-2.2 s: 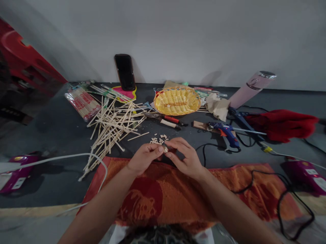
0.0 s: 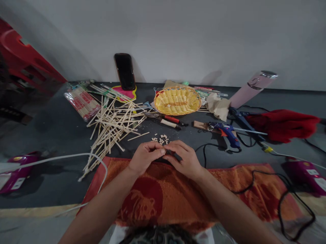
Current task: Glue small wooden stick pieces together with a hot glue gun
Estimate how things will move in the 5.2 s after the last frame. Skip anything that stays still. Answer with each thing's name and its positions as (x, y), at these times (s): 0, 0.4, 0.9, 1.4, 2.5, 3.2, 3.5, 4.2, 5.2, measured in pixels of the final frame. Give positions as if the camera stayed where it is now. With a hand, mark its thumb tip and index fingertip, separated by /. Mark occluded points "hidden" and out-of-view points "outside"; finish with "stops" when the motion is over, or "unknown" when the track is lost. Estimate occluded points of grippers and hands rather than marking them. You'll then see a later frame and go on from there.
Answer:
small glued bundle of wooden stick pieces: (165, 150) (166, 151) (167, 149) (166, 148) (166, 147) (166, 147) (168, 146) (174, 103) hidden
left hand: (165, 151)/(165, 152) (165, 149)/(167, 153) (167, 151)/(169, 150) (166, 150)/(169, 149) (164, 150)/(168, 144) (165, 149)/(168, 146) (159, 141)/(161, 147) (148, 135)/(152, 143) (169, 161)/(172, 158)
right hand: (166, 156)/(163, 148) (168, 154)/(164, 149) (171, 153)/(166, 147) (171, 148)/(167, 148) (169, 149)/(168, 145) (169, 153)/(164, 147) (170, 149)/(167, 145) (174, 106)/(173, 104) (166, 152)/(164, 164)

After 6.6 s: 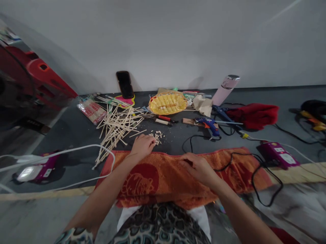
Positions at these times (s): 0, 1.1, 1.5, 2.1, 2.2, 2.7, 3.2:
left hand: (154, 143)/(154, 144) (153, 137)/(153, 137) (151, 136)/(153, 135) (156, 139)/(157, 142) stops
right hand: (183, 161)/(180, 163) (165, 135)/(161, 135) (160, 140)/(158, 141) (159, 139)/(156, 140) (160, 138)/(156, 139) (159, 139)/(157, 141) (159, 140)/(157, 141)

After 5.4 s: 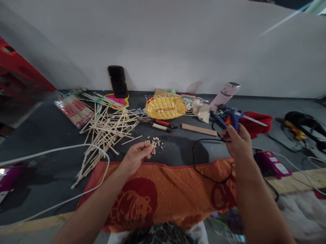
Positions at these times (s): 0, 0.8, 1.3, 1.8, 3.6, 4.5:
blue hot glue gun: hidden (181, 143) (178, 144) (177, 144) hidden (204, 134)

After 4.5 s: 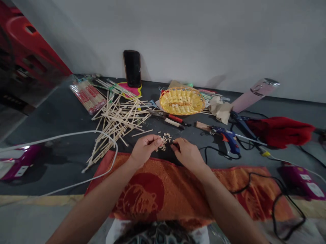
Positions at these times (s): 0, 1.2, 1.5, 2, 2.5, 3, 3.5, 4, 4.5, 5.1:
small cluster of short wooden stick pieces: (162, 140) (169, 146) (168, 145) (169, 147) (169, 147) (169, 148) (169, 148) (164, 141) stops
left hand: (162, 139)/(163, 144) (168, 147)/(169, 149) (168, 146)/(168, 150) (168, 148)/(169, 152) (168, 148)/(169, 152) (168, 148)/(169, 152) (168, 149)/(169, 152) (164, 143)/(164, 147) (161, 140)/(162, 144) (162, 141)/(163, 144)
right hand: (174, 146)/(175, 144) (173, 148)/(171, 150) (173, 150)/(171, 144) (173, 150)/(170, 147) (172, 150)/(169, 147) (172, 151)/(170, 148) (172, 151)/(169, 149) (176, 147)/(174, 143) (169, 149)/(162, 147) (178, 141)/(175, 141)

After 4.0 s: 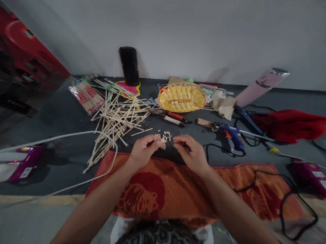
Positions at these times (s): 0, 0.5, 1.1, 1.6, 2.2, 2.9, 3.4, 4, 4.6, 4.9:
small cluster of short wooden stick pieces: (162, 140) (161, 139) (162, 139) (162, 139) (162, 140) (166, 142) (167, 143) (167, 145) stops
left hand: (162, 142)/(163, 146) (159, 139)/(161, 143) (161, 140)/(162, 143) (160, 140)/(162, 143) (161, 140)/(162, 144) (165, 144)/(166, 146) (166, 146)/(167, 146) (165, 147)/(168, 149) (165, 147)/(167, 148) (167, 148)/(168, 152)
right hand: (176, 145)/(173, 141) (168, 148)/(161, 146) (178, 140)/(174, 139) (182, 138)/(175, 136) (174, 138)/(171, 138) (173, 144)/(171, 145) (171, 146)/(170, 147) (171, 148)/(168, 145) (171, 149)/(168, 144) (171, 152)/(167, 144)

